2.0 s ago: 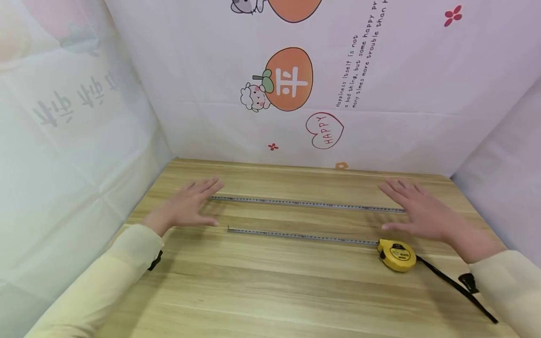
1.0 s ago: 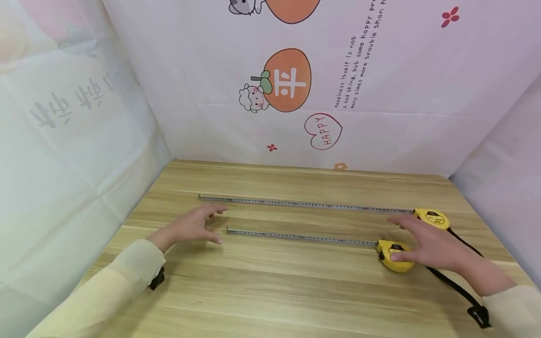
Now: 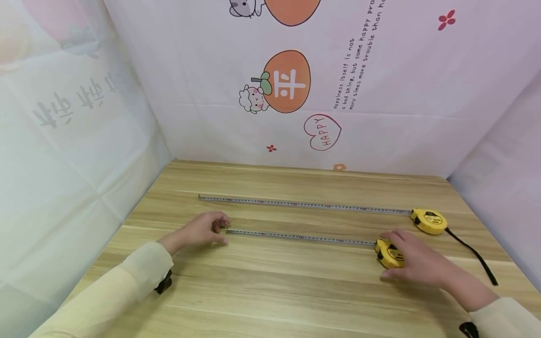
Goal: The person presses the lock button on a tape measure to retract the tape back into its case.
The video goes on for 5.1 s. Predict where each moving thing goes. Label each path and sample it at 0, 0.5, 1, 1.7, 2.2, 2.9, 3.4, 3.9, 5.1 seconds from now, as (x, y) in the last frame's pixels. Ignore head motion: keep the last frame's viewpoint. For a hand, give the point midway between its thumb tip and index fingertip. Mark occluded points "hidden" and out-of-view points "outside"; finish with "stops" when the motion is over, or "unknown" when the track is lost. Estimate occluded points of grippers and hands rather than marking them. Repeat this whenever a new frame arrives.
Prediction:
yellow tape measure: (391, 254) (388, 254) (386, 253) (384, 252) (385, 249) (386, 238) (387, 223) (387, 216) (389, 213)
left hand: (235, 233) (236, 231) (235, 231) (234, 232) (234, 229) (232, 221) (229, 210) (226, 200) (224, 196)
right hand: (385, 255) (383, 254) (382, 252) (383, 253) (384, 250) (386, 238) (381, 224) (385, 214) (383, 220)

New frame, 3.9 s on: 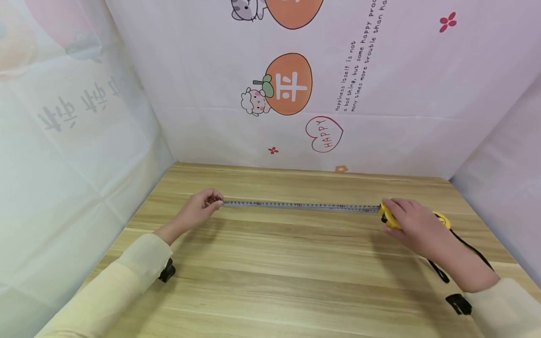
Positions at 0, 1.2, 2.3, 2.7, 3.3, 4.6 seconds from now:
yellow tape measure: (391, 217) (392, 214) (393, 221) (393, 218) (397, 216) (407, 211)
right hand: (388, 215) (386, 222) (381, 226) (389, 218) (393, 219) (401, 213)

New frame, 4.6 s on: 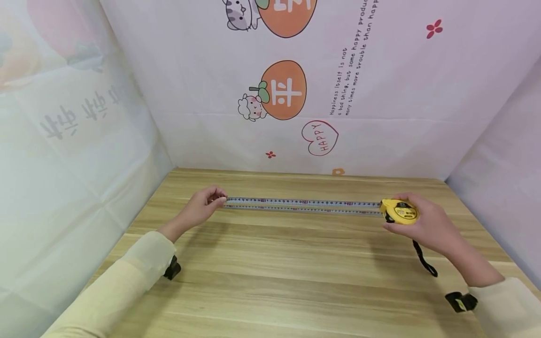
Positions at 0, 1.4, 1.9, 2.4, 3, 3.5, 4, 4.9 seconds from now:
yellow tape measure: (400, 211) (397, 211) (391, 212) (388, 212) (384, 213) (381, 210) (376, 209) (372, 210)
left hand: (231, 199) (235, 195) (237, 196) (239, 197) (244, 195) (245, 195) (249, 195) (252, 195)
right hand: (394, 213) (393, 211) (389, 212) (388, 214) (386, 213) (383, 210) (379, 209) (374, 210)

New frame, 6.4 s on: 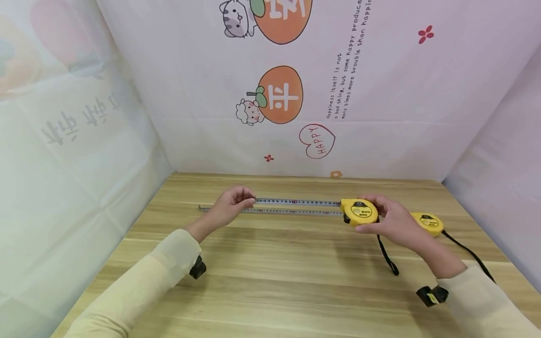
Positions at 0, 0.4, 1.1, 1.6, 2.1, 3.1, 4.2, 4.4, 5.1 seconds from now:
yellow tape measure: (360, 212) (358, 212) (353, 214) (351, 214) (349, 214) (343, 213) (340, 214) stops
left hand: (260, 200) (261, 200) (266, 202) (270, 203) (274, 203) (277, 204) (281, 205) stops
right hand: (363, 212) (360, 213) (355, 213) (353, 214) (351, 214) (346, 214) (342, 216) stops

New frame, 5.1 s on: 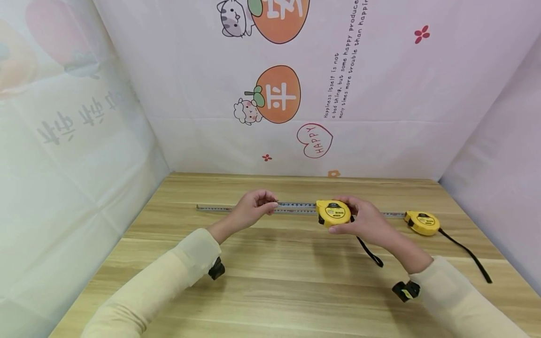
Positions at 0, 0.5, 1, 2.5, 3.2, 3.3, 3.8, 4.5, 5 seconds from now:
yellow tape measure: (334, 213) (332, 213) (331, 214) (323, 215) (320, 216) (320, 216) (319, 216) stops
left hand: (282, 204) (284, 205) (286, 205) (292, 207) (297, 208) (298, 209) (300, 209) stops
right hand: (336, 214) (335, 215) (332, 216) (324, 217) (322, 218) (322, 219) (321, 220) stops

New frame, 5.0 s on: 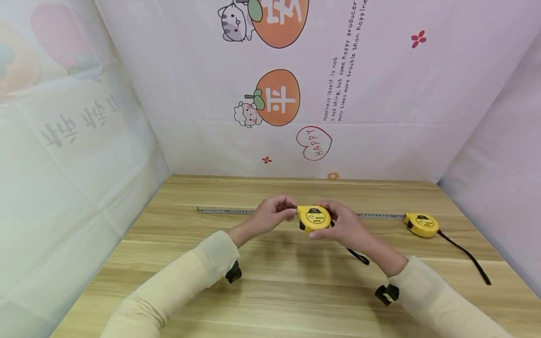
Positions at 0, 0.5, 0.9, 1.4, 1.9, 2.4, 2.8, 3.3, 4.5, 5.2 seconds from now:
yellow tape measure: (314, 219) (314, 219) (313, 220) (314, 219) (313, 222) (310, 226) (308, 229) (307, 234) (304, 245) (304, 248)
left hand: (302, 211) (303, 211) (302, 211) (305, 212) (307, 221) (307, 227) (306, 230) (305, 234) (303, 246) (302, 249)
right hand: (316, 221) (316, 222) (315, 222) (316, 222) (315, 224) (313, 228) (310, 231) (312, 235) (309, 248) (308, 250)

